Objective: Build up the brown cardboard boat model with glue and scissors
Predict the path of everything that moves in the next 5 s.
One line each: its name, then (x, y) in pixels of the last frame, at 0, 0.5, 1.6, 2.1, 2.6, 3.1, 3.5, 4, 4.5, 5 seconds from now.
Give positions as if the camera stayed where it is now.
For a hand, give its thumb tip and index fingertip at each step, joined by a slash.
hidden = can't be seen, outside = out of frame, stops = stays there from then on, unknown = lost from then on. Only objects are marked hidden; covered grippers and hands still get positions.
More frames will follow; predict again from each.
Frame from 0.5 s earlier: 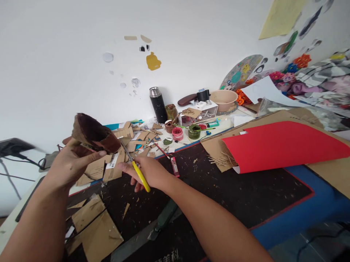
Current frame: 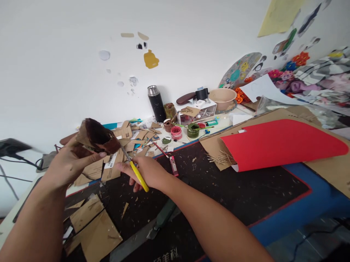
brown cardboard boat model: hidden hidden (101, 138) (99, 139) (103, 142) (111, 143) (110, 143) (74, 133) (57, 131) (60, 130)
right hand: (109, 167)/(126, 175) (113, 167)/(132, 178) (115, 170)/(130, 176) (110, 180)/(124, 175) (111, 172)/(125, 174) (116, 164)/(134, 177) (117, 167)/(133, 178) (116, 160)/(132, 169) (115, 155)/(124, 167) (107, 177)/(118, 172)

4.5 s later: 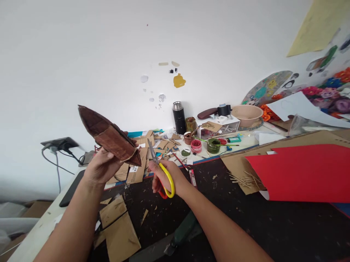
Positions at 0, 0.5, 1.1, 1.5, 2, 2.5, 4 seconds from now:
brown cardboard boat model: (109, 137) (111, 136) (118, 139) (125, 142) (122, 142) (122, 142) (129, 146)
scissors with yellow and red handles: (159, 168) (154, 173) (154, 174) (154, 174) (153, 174) (154, 174) (153, 179)
left hand: (117, 151)/(123, 141) (121, 149)/(126, 140) (125, 152)/(129, 142) (129, 154)/(129, 145) (129, 154)/(130, 143) (130, 154)/(130, 144) (134, 156)/(134, 148)
right hand: (145, 161)/(148, 173) (137, 180)/(142, 177) (138, 174)/(144, 179) (137, 176)/(144, 179) (137, 175)/(147, 183) (137, 174)/(148, 184) (144, 179)/(151, 185)

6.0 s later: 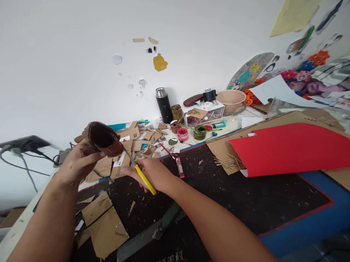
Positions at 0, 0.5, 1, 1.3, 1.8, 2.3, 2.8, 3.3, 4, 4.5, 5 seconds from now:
brown cardboard boat model: (104, 140) (110, 140) (114, 142) (114, 142) (91, 129) (92, 129) (94, 132) (96, 135) (97, 130) (97, 125) (91, 125)
scissors with yellow and red handles: (138, 170) (141, 169) (140, 172) (141, 171) (141, 166) (141, 162) (140, 163) (142, 162) (141, 162) (138, 164) (137, 165)
left hand: (109, 152)/(110, 138) (114, 151)/(114, 143) (115, 153)/(116, 141) (116, 152)/(117, 139) (103, 143)/(103, 134) (108, 142)/(107, 135) unknown
right hand: (116, 173)/(135, 180) (121, 171)/(139, 179) (132, 173)/(138, 177) (129, 173)/(139, 180) (120, 165)/(132, 174) (117, 160)/(129, 165) (121, 160)/(131, 167) (123, 157)/(133, 168) (120, 158)/(132, 167) (120, 166)/(126, 166) (121, 162)/(120, 168)

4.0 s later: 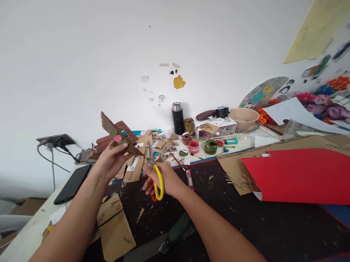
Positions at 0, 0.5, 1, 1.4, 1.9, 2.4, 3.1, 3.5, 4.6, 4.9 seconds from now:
brown cardboard boat model: (121, 135) (123, 132) (118, 131) (128, 129) (134, 131) (137, 135) (139, 137) stops
scissors with yellow and red handles: (155, 170) (153, 171) (152, 172) (144, 180) (143, 181) (144, 182) (144, 178) (144, 177) (145, 178) (147, 178)
left hand: (129, 144)/(125, 139) (130, 144)/(121, 138) (119, 138)/(122, 136) (118, 139)/(122, 135) (120, 142)/(125, 138) (121, 145)/(126, 139) (122, 146)/(128, 138) (123, 147)/(128, 138) (125, 148)/(129, 139) (127, 147)/(131, 139)
right hand: (139, 163)/(145, 173) (140, 170)/(140, 172) (141, 167)/(135, 173) (135, 180)/(129, 186) (134, 184)/(128, 188) (135, 183)/(128, 187) (135, 176)/(131, 187) (134, 173)/(133, 187) (132, 176)/(139, 188) (133, 177)/(141, 188)

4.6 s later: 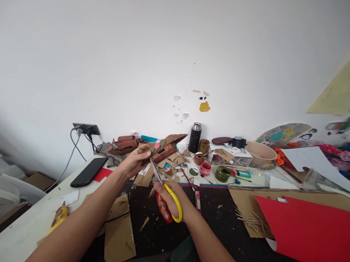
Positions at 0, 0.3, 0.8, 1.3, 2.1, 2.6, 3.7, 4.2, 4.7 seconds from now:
scissors with yellow and red handles: (162, 186) (163, 186) (162, 188) (161, 191) (158, 192) (160, 190) (161, 192) (160, 193) (156, 194)
right hand: (155, 181)/(152, 195) (154, 182)/(154, 195) (148, 187)/(155, 196) (147, 189)/(155, 197) (150, 200)/(146, 198) (148, 192)/(147, 194) (152, 189)/(157, 199) (147, 190)/(155, 201) (144, 201)/(149, 201)

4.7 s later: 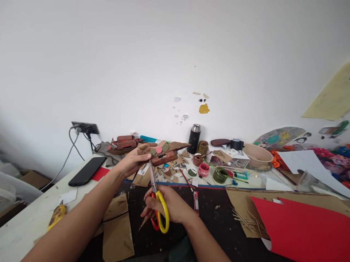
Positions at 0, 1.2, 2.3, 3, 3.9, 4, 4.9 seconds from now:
scissors with yellow and red handles: (156, 194) (157, 191) (161, 187) (160, 189) (159, 189) stops
right hand: (143, 200)/(148, 200) (148, 194)/(144, 197) (149, 184)/(151, 195) (147, 188)/(154, 195) (149, 192)/(147, 193) (149, 192)/(147, 193) (149, 190)/(146, 189)

